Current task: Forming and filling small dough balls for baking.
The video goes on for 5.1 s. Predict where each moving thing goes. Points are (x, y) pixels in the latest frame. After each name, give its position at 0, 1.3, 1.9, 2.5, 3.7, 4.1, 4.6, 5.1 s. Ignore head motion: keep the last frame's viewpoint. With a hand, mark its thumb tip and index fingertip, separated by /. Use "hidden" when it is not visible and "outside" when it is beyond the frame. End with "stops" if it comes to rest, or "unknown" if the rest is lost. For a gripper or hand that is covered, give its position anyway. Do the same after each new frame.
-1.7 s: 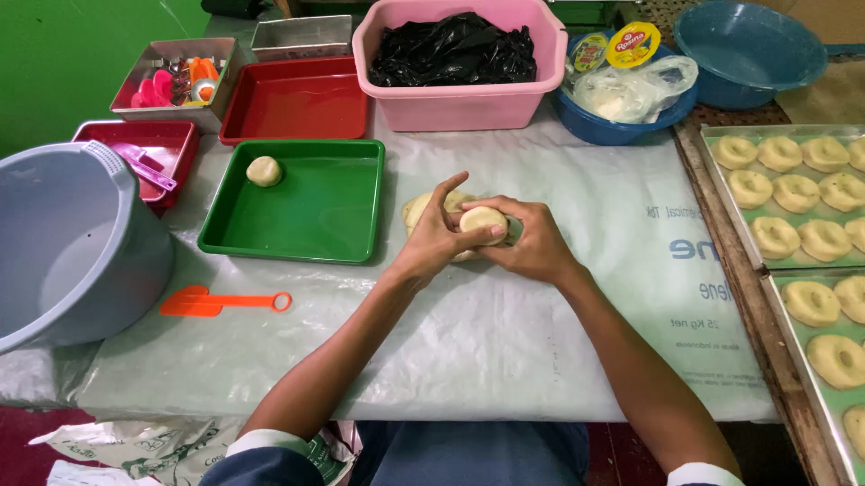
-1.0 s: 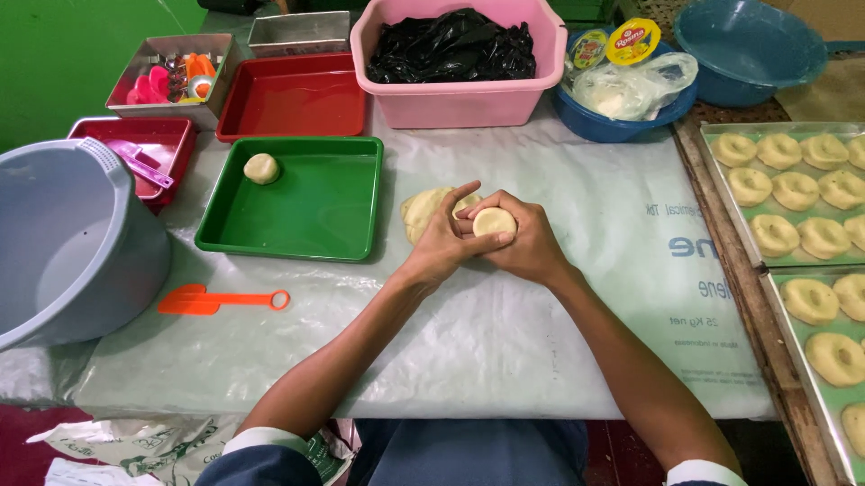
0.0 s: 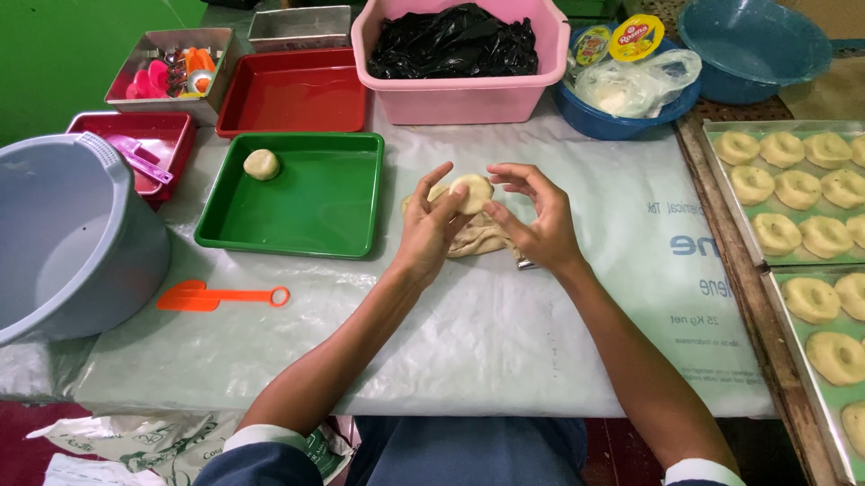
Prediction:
round dough ball: (469, 193) (472, 205) (467, 202) (430, 177) (436, 188) (441, 190) stops
left hand: (458, 190)/(446, 168) (443, 185)/(454, 178) (472, 187)/(486, 200) (444, 172)/(441, 170) (450, 182)/(447, 177) (454, 185)/(450, 179) stops
right hand: (481, 206)/(491, 168) (468, 212)/(476, 191) (470, 227)/(478, 174) (473, 233)/(482, 234) (477, 240)/(482, 234) (481, 236)/(499, 212) (484, 234)/(498, 214) (493, 235)/(501, 225)

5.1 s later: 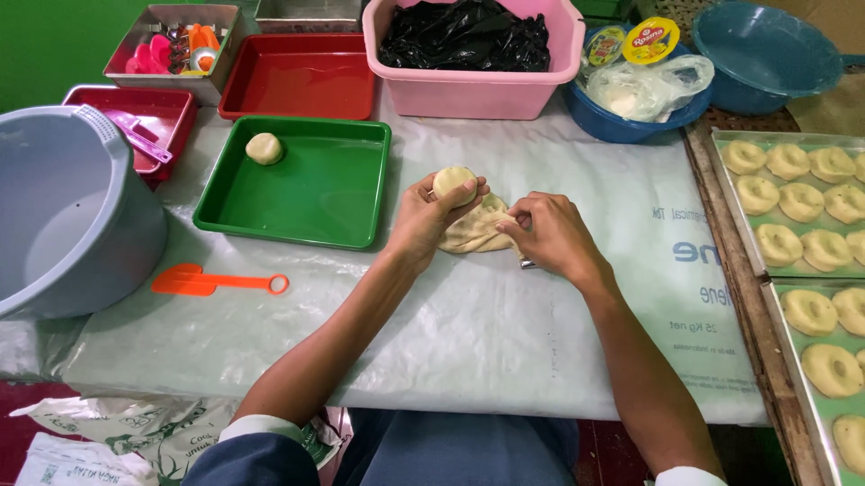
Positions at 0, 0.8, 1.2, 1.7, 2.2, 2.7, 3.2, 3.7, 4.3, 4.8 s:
round dough ball: (456, 186) (468, 196) (469, 197) (475, 200) (494, 226) (497, 227) (513, 221) (503, 220) (531, 140) (458, 146)
left hand: (471, 184)/(465, 176) (484, 192)/(481, 183) (484, 191)/(480, 184) (487, 191)/(486, 189) (507, 219)/(507, 219) (509, 222)/(509, 222) (508, 225)/(497, 192) (514, 235)/(489, 177) (535, 266)/(549, 234) (636, 388)/(632, 363)
right hand: (501, 232)/(510, 221) (520, 233)/(517, 230) (521, 232)/(517, 227) (501, 228)/(500, 179) (476, 249)/(471, 190) (470, 248)/(468, 196) (482, 234)/(482, 201) (487, 241)/(479, 203) (521, 138)/(525, 94) (457, 169)/(464, 136)

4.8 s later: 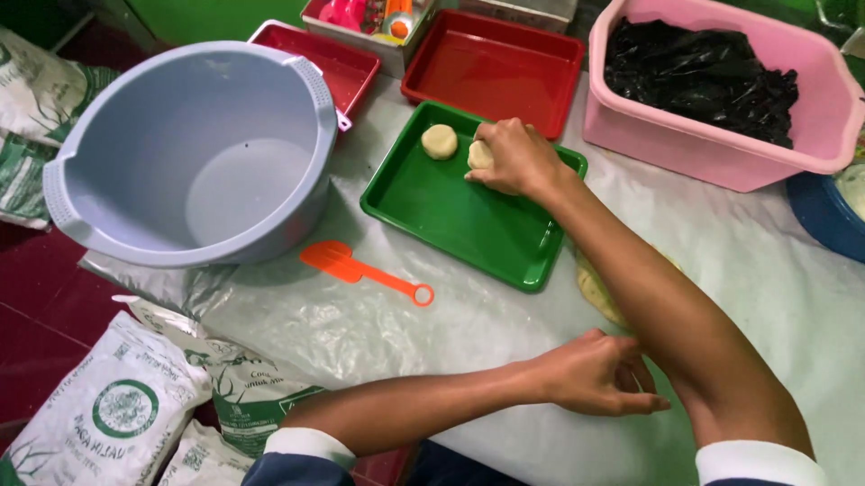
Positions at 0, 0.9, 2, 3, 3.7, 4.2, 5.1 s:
round dough ball: (482, 155) (307, 235) stops
small dough portion: hidden hidden hidden (550, 293) (579, 297) (577, 302) (581, 294)
left hand: (653, 410)/(647, 384) (632, 393)/(640, 369) (516, 334)/(518, 249) (522, 295)/(530, 248) (516, 288)/(528, 251) (520, 294)/(531, 265) (513, 280)/(511, 238)
right hand: (476, 176)/(485, 143) (485, 152)/(508, 126) (514, 302)/(523, 284) (541, 293)/(528, 276) (584, 293)/(563, 281) (570, 264)/(560, 259) (580, 237)/(577, 282)

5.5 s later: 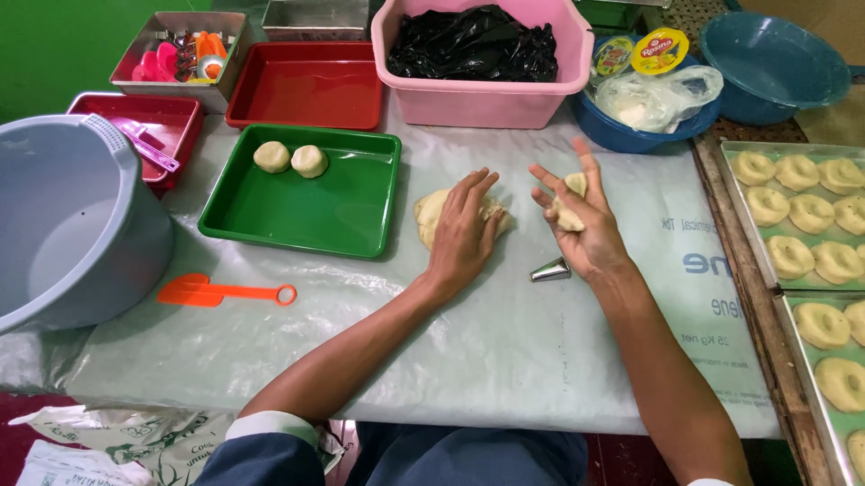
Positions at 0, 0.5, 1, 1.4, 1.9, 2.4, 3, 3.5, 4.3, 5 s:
small dough portion: (570, 203) (564, 204) (568, 186) (555, 196) (550, 199) (525, 217) (498, 211) (493, 220) (450, 211) (460, 215)
left hand: (499, 214)/(497, 174) (504, 226)/(497, 180) (502, 236)/(501, 182) (500, 231)/(499, 183) (478, 211)/(481, 182) (529, 240)/(502, 182) (489, 201)/(488, 191) (518, 225)/(508, 230) (455, 178)/(458, 203) (483, 205)/(491, 199)
right hand: (559, 184)/(574, 143) (551, 181)/(535, 194) (540, 202)/(551, 159) (536, 194)/(532, 173) (532, 195)/(527, 182) (503, 214)/(507, 190) (506, 230)/(524, 188) (507, 221)/(506, 211) (529, 210)/(533, 184) (507, 235)/(497, 233)

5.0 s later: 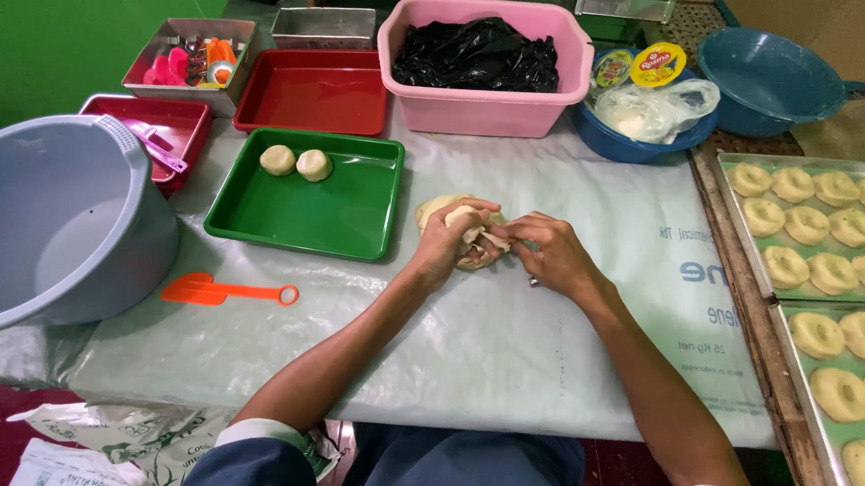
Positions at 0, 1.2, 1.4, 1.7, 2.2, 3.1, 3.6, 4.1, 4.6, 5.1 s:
small dough portion: (464, 223) (457, 228) (459, 227) (461, 229) (467, 222) (454, 231) (464, 233) (463, 233) (488, 228) (568, 237)
left hand: (487, 213)/(494, 208) (482, 213)/(476, 235) (481, 212)/(478, 231) (482, 200)/(493, 199) (491, 226)/(498, 202) (456, 194)/(458, 238) (481, 226)/(480, 197) (483, 204)/(494, 201) (470, 192)/(505, 186) (461, 198)/(508, 204)
right hand: (510, 243)/(500, 241) (519, 223)/(512, 219) (521, 215)/(517, 210) (529, 218)/(523, 199) (505, 230)/(515, 202) (521, 215)/(524, 199) (523, 216)/(523, 202) (521, 218)/(519, 207) (496, 247)/(505, 205) (540, 207)/(533, 215)

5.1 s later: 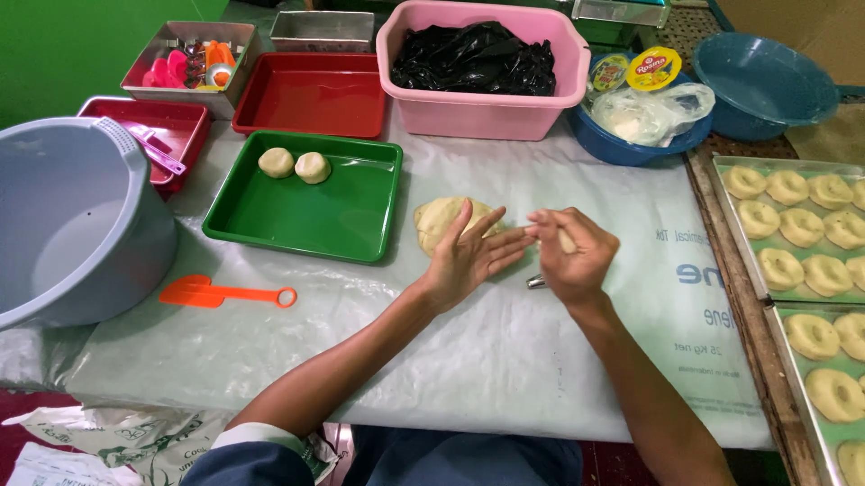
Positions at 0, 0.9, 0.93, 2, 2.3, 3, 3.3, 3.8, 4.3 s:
small dough portion: (565, 239) (500, 217) (490, 216) (470, 233) (467, 234) (474, 228) (457, 226) (465, 218) (461, 215)
left hand: (459, 201)/(506, 207) (507, 179)/(503, 170) (498, 175)/(498, 167) (482, 205)/(487, 203) (475, 206)/(484, 205) (485, 202)/(492, 190) (466, 187)/(471, 196) (490, 205)/(484, 192) (489, 208)/(476, 200)
right hand: (536, 210)/(530, 218) (529, 152)/(519, 131) (525, 158)/(517, 143) (518, 235)/(512, 226) (524, 204)/(525, 194) (481, 229)/(487, 202) (502, 213)/(515, 182) (512, 207)/(516, 189) (518, 201)/(516, 191)

